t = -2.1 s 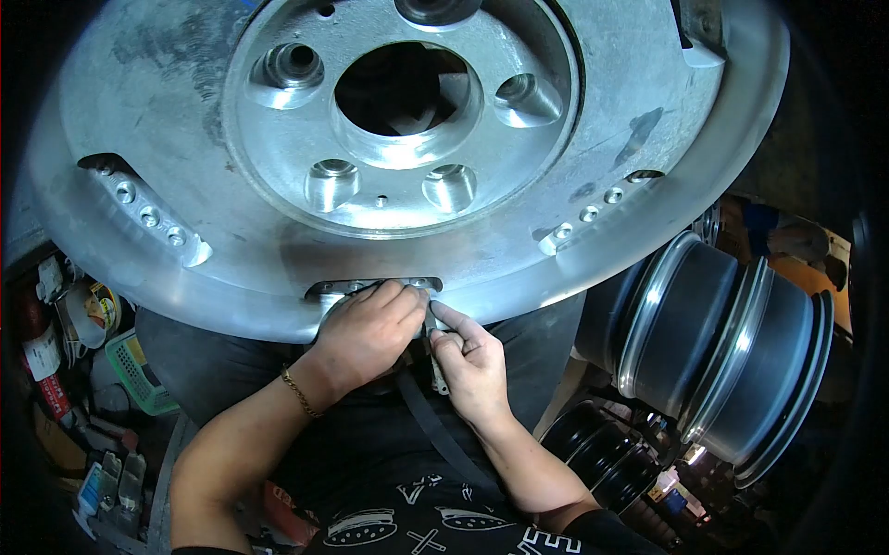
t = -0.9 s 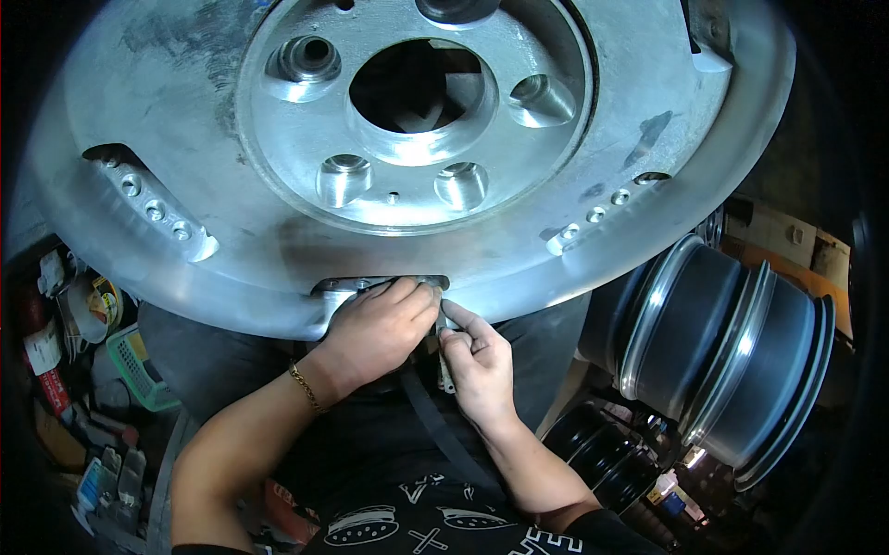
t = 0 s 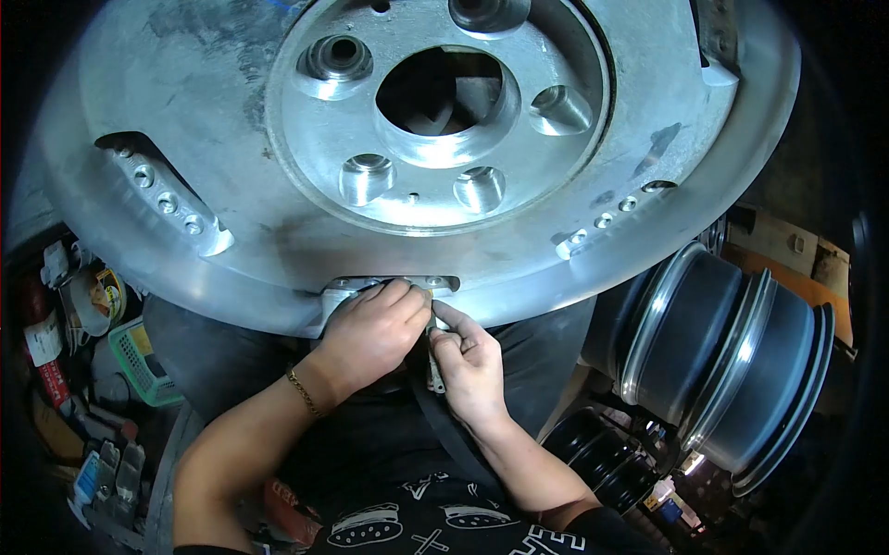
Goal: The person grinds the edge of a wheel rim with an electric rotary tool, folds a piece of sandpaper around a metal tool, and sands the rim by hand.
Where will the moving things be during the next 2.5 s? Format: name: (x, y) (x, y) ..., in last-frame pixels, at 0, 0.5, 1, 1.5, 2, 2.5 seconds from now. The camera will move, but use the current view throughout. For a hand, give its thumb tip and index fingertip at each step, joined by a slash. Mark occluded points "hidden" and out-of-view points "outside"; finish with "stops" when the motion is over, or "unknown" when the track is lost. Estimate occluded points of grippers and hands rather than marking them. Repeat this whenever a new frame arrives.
small yellow sandpaper piece: (429, 316) (414, 348) (397, 384) (432, 434) hidden hidden
slim metal blade tool: (431, 345) (416, 349) (483, 379) (484, 414) (638, 308) hidden
left hand: (413, 325)/(426, 301) (396, 331)/(408, 304) (389, 390)/(401, 384) (438, 448)/(442, 437) (418, 319)/(428, 304) (426, 318)/(444, 301)
right hand: (431, 332)/(431, 307) (414, 333)/(410, 310) (486, 398)/(479, 368) (458, 435)/(455, 426) (635, 315)/(623, 300) (621, 271)/(611, 260)

